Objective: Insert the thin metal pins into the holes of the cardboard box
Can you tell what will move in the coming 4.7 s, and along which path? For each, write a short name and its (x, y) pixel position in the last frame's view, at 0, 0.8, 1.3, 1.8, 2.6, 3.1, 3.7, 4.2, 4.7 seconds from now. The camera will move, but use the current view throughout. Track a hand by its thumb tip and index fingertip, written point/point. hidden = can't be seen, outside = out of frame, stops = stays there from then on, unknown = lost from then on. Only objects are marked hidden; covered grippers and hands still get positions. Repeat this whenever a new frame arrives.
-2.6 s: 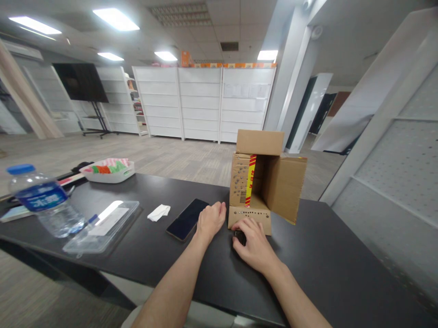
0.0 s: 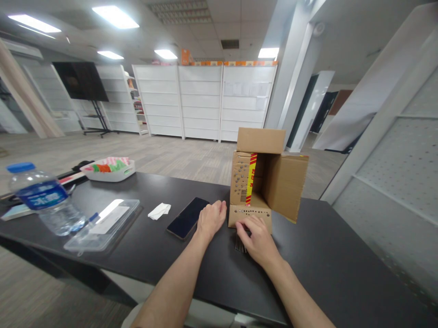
thin metal pin: (236, 225) (248, 209) (244, 210) (245, 211) hidden hidden hidden hidden hidden
thin metal pin: hidden (236, 241) (236, 241) (236, 241) (234, 240) (233, 239) (223, 236) stops
right hand: (239, 224)/(237, 229) (252, 209)/(249, 208) (248, 210)/(245, 209) (249, 214)/(244, 209) (242, 236)/(233, 225) (239, 237)/(232, 229) (229, 242)/(227, 233) (224, 245)/(225, 238) (225, 243)/(226, 237)

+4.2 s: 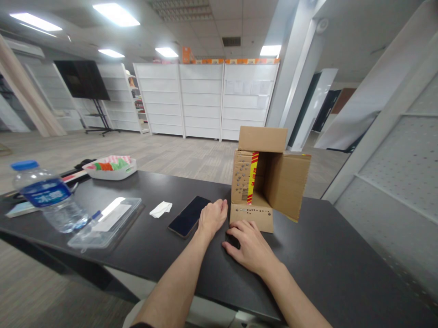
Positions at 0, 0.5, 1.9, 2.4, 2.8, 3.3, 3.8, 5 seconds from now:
thin metal pin: (227, 237) (227, 236) (249, 210) (252, 209) (250, 209) (248, 211) (248, 211) hidden
thin metal pin: hidden hidden (239, 240) (239, 240) (239, 240) (239, 240) (239, 240) (229, 239)
right hand: (226, 243)/(226, 236) (226, 242)/(227, 236) (256, 212)/(251, 208) (258, 211)/(254, 207) (256, 211)/(251, 207) (252, 213)/(249, 211) (253, 215)/(247, 210) (238, 237)/(233, 233)

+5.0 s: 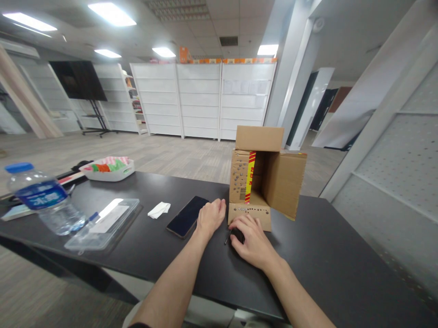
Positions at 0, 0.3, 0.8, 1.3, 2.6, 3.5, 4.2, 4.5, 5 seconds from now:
thin metal pin: (227, 238) (223, 235) (222, 237) (225, 238) (228, 236) (248, 208) (246, 209) stops
right hand: (235, 236)/(231, 232) (228, 240)/(225, 237) (223, 244)/(225, 237) (225, 244)/(227, 237) (230, 241)/(225, 235) (255, 209)/(250, 207) (255, 208)/(250, 205) (251, 209)/(248, 206) (250, 208)/(246, 206)

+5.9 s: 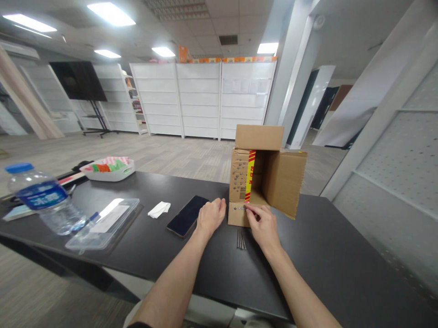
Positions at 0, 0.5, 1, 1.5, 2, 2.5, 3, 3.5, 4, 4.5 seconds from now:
thin metal pin: (237, 240) (237, 240) (237, 240) (235, 238) (232, 237) (228, 237) (228, 237) (228, 237) (228, 235) (237, 220)
right hand: (249, 210)/(245, 206) (250, 211)/(246, 209) (252, 211)/(247, 209) (244, 232)/(235, 224) (239, 235)/(233, 230) (235, 235)/(231, 235) (234, 239)/(229, 238) (230, 244)/(228, 236) (228, 239)/(228, 236) (241, 219)/(237, 221)

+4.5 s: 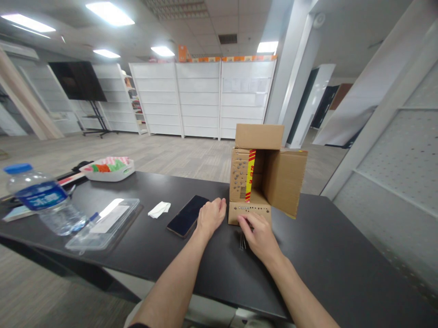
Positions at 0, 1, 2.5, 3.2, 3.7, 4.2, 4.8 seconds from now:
thin metal pin: (237, 220) (249, 207) (247, 209) hidden hidden hidden hidden
thin metal pin: hidden (240, 240) (240, 240) (238, 236) (236, 233) (232, 237) (234, 225)
right hand: (241, 219)/(237, 221) (257, 205)/(252, 204) (254, 212)/(249, 209) (247, 234)/(235, 225) (245, 237)/(233, 230) (241, 239)/(234, 242) (239, 224)/(238, 227)

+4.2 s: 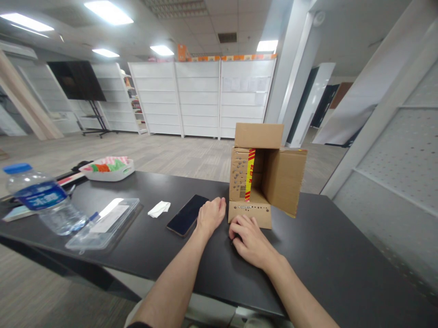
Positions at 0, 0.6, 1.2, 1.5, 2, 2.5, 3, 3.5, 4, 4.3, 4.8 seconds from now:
thin metal pin: (231, 236) (234, 224) (252, 206) (252, 207) (250, 207) (250, 207) (249, 208) (250, 209) hidden hidden hidden
right hand: (241, 238)/(234, 241) (239, 224)/(237, 226) (258, 206)/(259, 203) (259, 206)/(258, 203) (258, 206)/(255, 203) (255, 208)/(251, 205) (254, 209)/(250, 206) (255, 210)/(251, 210) (249, 220)/(242, 216) (247, 234)/(237, 228) (242, 238)/(234, 240)

